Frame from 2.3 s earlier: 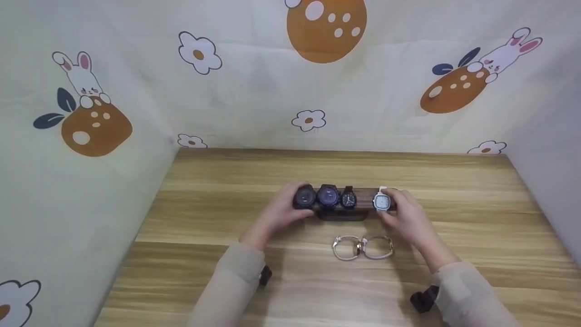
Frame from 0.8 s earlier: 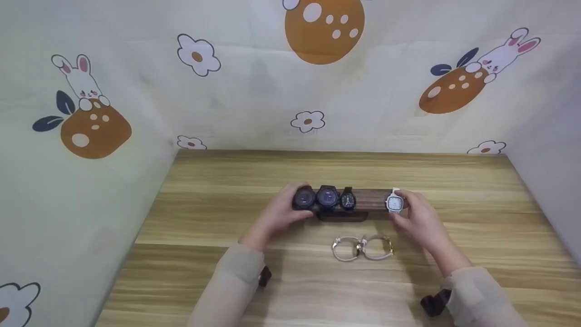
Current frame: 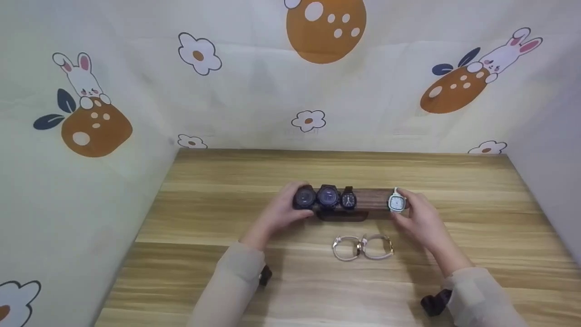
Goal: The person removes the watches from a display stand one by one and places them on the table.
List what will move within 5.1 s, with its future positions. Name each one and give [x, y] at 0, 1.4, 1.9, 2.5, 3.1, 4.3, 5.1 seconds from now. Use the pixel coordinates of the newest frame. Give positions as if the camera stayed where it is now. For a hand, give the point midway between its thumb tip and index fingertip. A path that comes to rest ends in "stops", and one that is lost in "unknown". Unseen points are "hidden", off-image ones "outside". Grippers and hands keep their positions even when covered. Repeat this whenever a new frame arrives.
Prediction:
pale mint square-faced watch: [397, 203] [404, 204] [408, 210] [406, 215] [405, 218] [386, 222] [381, 225]
right hand: [392, 204] [398, 207] [401, 214] [400, 219] [399, 221] [381, 225] [376, 229]

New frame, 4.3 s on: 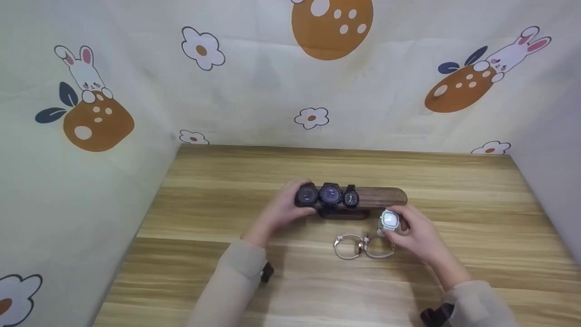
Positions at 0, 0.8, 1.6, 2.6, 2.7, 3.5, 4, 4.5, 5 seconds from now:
pale mint square-faced watch: [389, 221] [384, 224] [375, 223] [356, 227] [354, 227] [345, 231] [339, 233] [335, 237] [331, 239]
right hand: [383, 224] [378, 228] [369, 225] [356, 229] [355, 229] [348, 233] [341, 236] [336, 240] [335, 243]

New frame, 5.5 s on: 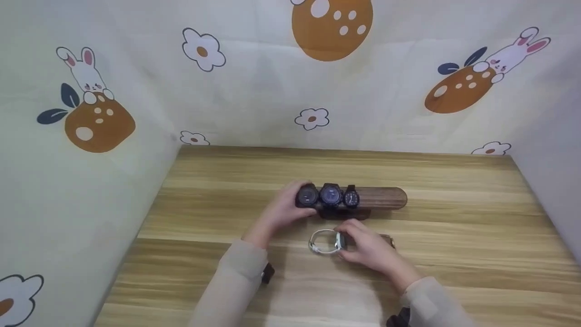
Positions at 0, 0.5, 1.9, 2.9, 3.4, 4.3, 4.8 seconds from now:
pale mint square-faced watch: [328, 242] [325, 243] [317, 247] stops
right hand: [332, 245] [330, 246] [323, 250] [332, 239] [339, 225] [352, 210] [358, 205]

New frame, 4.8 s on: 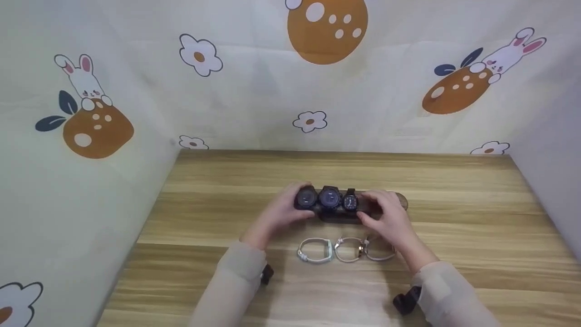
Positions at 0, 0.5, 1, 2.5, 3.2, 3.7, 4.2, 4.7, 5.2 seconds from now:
small black watch: [350, 202] [350, 202] [350, 202] [351, 202] [356, 203] [359, 203] [363, 203] [372, 204] [376, 203]
right hand: [357, 207] [360, 206] [354, 206] [344, 205] [349, 205] [352, 205] [358, 205] [366, 206] [370, 205]

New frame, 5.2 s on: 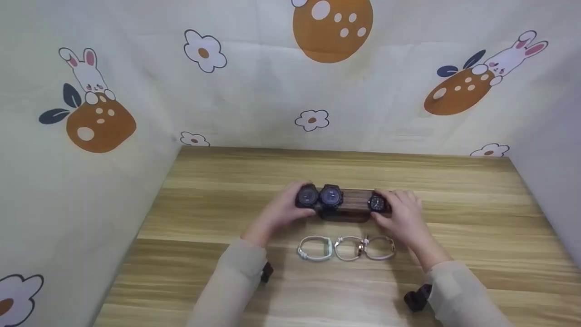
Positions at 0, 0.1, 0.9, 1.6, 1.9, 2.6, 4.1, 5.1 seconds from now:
small black watch: [377, 203] [377, 203] [384, 203] [393, 203] [397, 204] [404, 205] [409, 227] [392, 253]
right hand: [371, 204] [372, 205] [378, 206] [388, 206] [392, 207] [397, 208] [402, 232] [390, 258]

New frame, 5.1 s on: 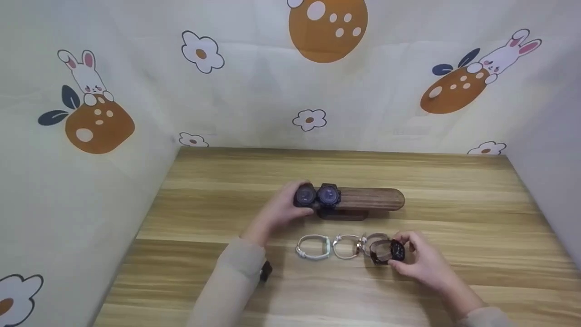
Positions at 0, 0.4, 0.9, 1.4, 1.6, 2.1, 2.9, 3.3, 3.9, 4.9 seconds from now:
small black watch: [389, 251] [385, 264] [381, 272] stops
right hand: [387, 255] [385, 269] [384, 277] [384, 279] [384, 280] [384, 281] [389, 269] [391, 256] [388, 222] [371, 204]

